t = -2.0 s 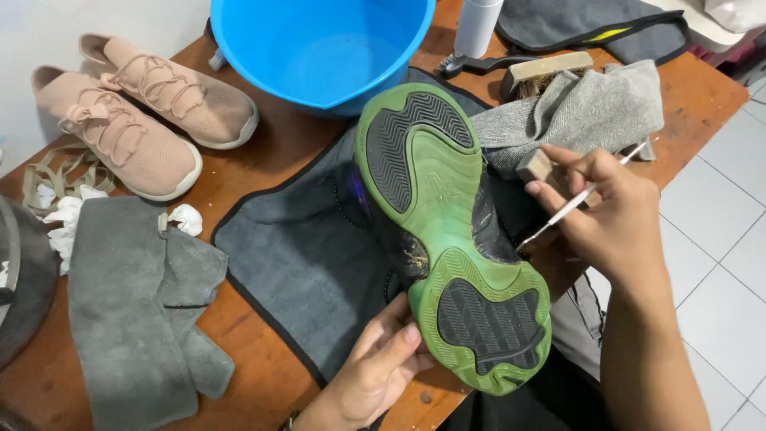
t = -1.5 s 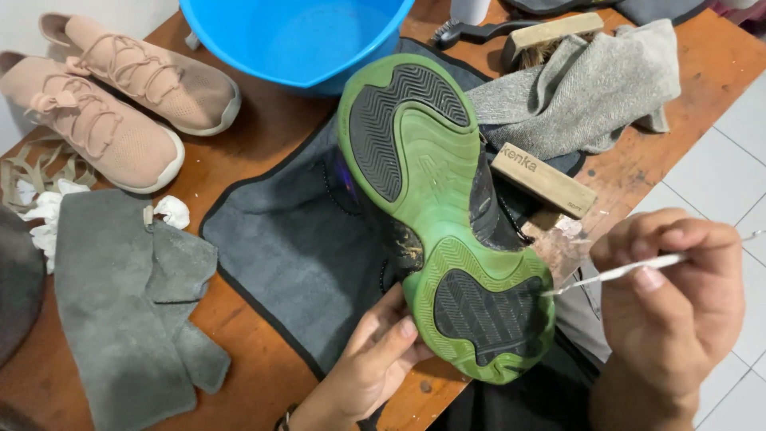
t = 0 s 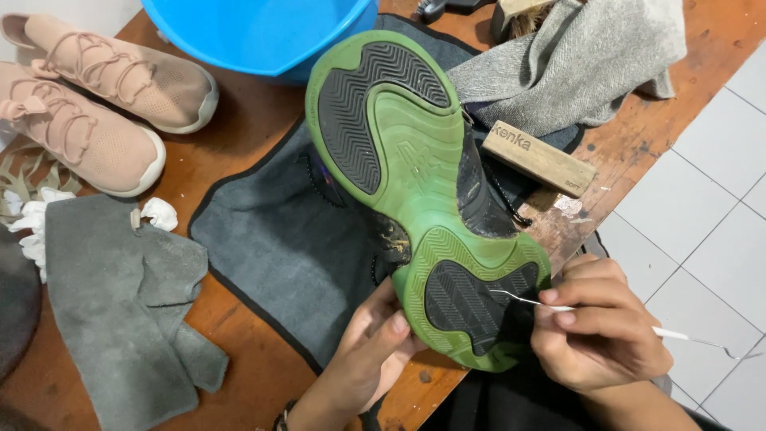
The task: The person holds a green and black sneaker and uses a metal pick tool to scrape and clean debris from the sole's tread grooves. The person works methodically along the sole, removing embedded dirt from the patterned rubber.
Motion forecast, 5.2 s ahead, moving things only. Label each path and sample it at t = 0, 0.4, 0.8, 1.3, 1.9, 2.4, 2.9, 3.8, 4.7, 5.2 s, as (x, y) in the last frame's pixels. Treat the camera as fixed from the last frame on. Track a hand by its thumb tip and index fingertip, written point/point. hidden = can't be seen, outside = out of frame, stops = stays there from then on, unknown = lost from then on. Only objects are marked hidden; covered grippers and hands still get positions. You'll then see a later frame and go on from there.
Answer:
right hand: (544, 306)/(569, 318) (533, 307)/(557, 318) (531, 307)/(557, 317) (531, 310)/(554, 317) (530, 313)/(556, 321) (529, 308)/(556, 320) (544, 302)/(571, 318) (542, 300)/(564, 321) (539, 299)/(564, 319) (535, 306)/(560, 323)

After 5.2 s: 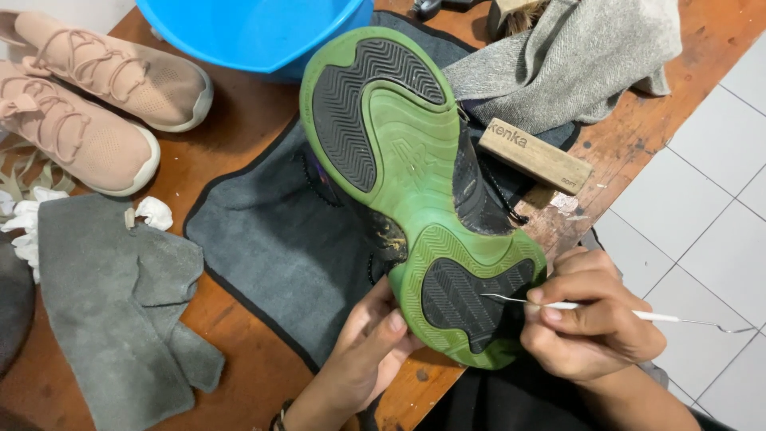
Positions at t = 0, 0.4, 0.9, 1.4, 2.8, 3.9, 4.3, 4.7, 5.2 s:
metal pick tool with white handle: (608, 311) (611, 309) (609, 309) (604, 311) (602, 302) (620, 311) (629, 315) (639, 296) (631, 299)
right hand: (530, 302)/(555, 319) (539, 297)/(562, 315) (533, 299)/(559, 318) (530, 302)/(554, 319) (531, 292)/(545, 311) (545, 304)/(557, 317) (548, 302)/(561, 320) (566, 281)/(586, 305) (557, 288)/(586, 309)

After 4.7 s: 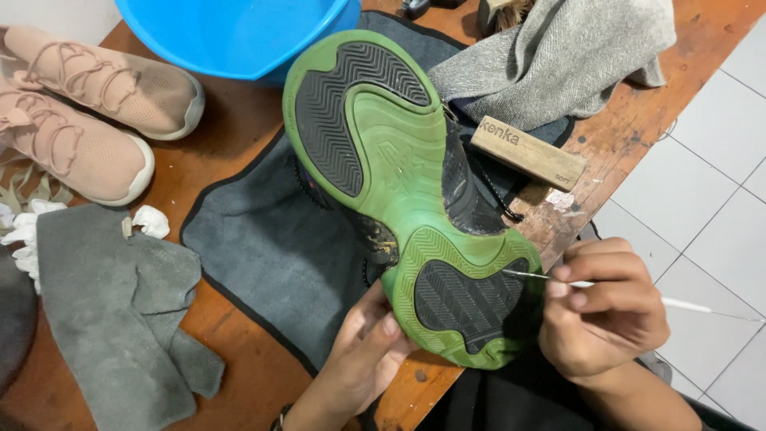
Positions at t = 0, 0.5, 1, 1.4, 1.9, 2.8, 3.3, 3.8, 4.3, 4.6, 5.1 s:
metal pick tool with white handle: (631, 293) (622, 297) (642, 310) (650, 306) (666, 302) (657, 286) (671, 271) (672, 266) (649, 291) (697, 291) (685, 302)
right hand: (558, 280)/(578, 304) (549, 286)/(578, 307) (552, 296)/(591, 310) (549, 290)/(585, 300) (558, 280)/(595, 285) (559, 272)/(588, 280) (575, 259)/(605, 266) (573, 256)/(605, 261) (574, 275)/(592, 289) (617, 277)/(664, 289) (610, 278)/(639, 285)

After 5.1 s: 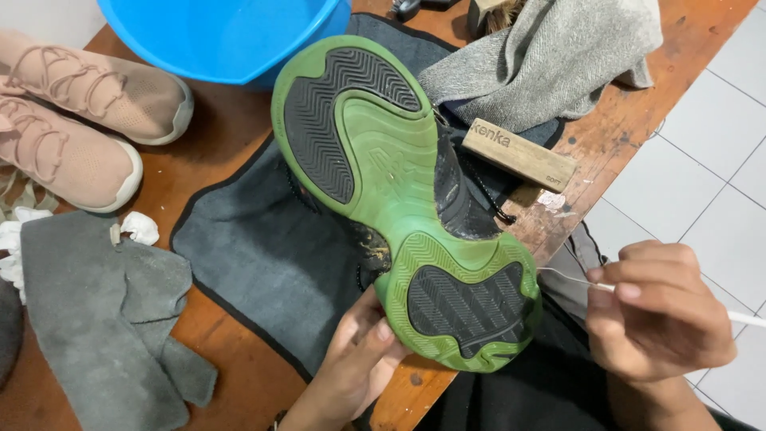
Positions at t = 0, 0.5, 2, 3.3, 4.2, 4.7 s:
metal pick tool with white handle: (677, 304) (668, 317) (670, 298) (663, 221) (674, 276) (576, 254)
right hand: (603, 280)/(632, 288) (582, 293)/(613, 308) (589, 288)/(628, 291) (611, 229)/(631, 216) (621, 288)/(648, 250) (512, 255)/(530, 243)

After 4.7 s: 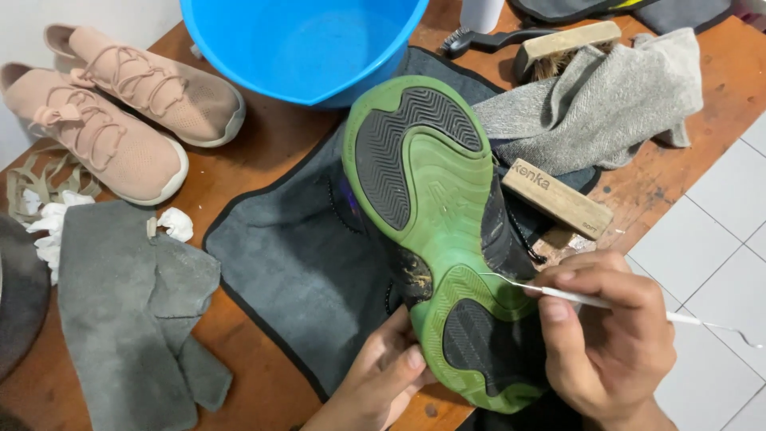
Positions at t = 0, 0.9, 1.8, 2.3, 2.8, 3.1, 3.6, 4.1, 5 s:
green and black sneaker: (445, 239) (462, 246) (452, 233) stops
metal pick tool with white handle: (620, 304) (594, 312) (599, 314) (576, 322) (576, 326) (577, 327) (577, 326) (574, 328) (571, 334)
left hand: (420, 335)/(447, 300) (416, 360)/(447, 319) (419, 343)/(447, 324) (422, 347)/(451, 312) (421, 349)/(451, 318) (423, 351)/(440, 336) (423, 351)/(450, 326) (423, 350)/(448, 326) (422, 349)/(449, 319)
right hand: (553, 297)/(573, 287) (547, 305)/(556, 300) (552, 293)/(559, 285) (525, 304)/(536, 301) (525, 305)/(536, 305) (523, 307)/(533, 305) (523, 306)/(534, 305) (518, 309)/(531, 306) (521, 309)/(531, 310)

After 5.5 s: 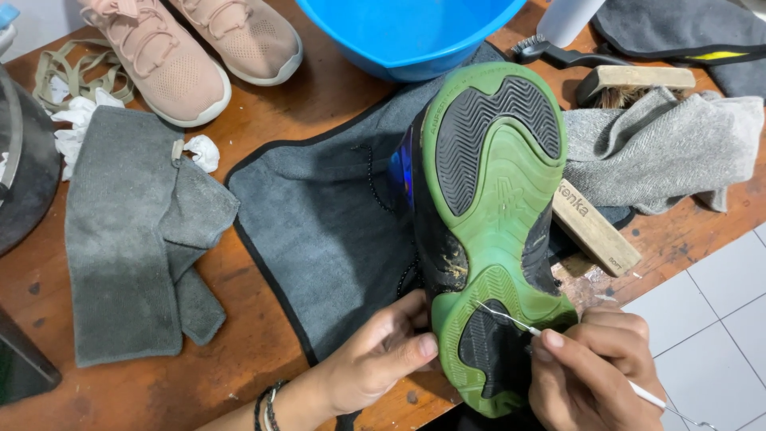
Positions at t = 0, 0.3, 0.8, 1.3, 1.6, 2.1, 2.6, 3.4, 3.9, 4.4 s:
metal pick tool with white handle: (586, 360) (589, 362) (587, 361) (587, 359) (585, 359) (596, 355) (594, 347) (594, 341) stops
left hand: (435, 336)/(462, 316) (436, 337)/(454, 326) (435, 338)/(454, 327) (435, 338)/(460, 318) (435, 338)/(452, 330) stops
right hand: (544, 333)/(553, 330) (545, 332)/(553, 332) (545, 334)/(552, 333) (544, 332)/(550, 329) (543, 332)/(552, 332) (554, 326)/(562, 328) (551, 324)/(561, 325) (550, 320)/(558, 318) stops

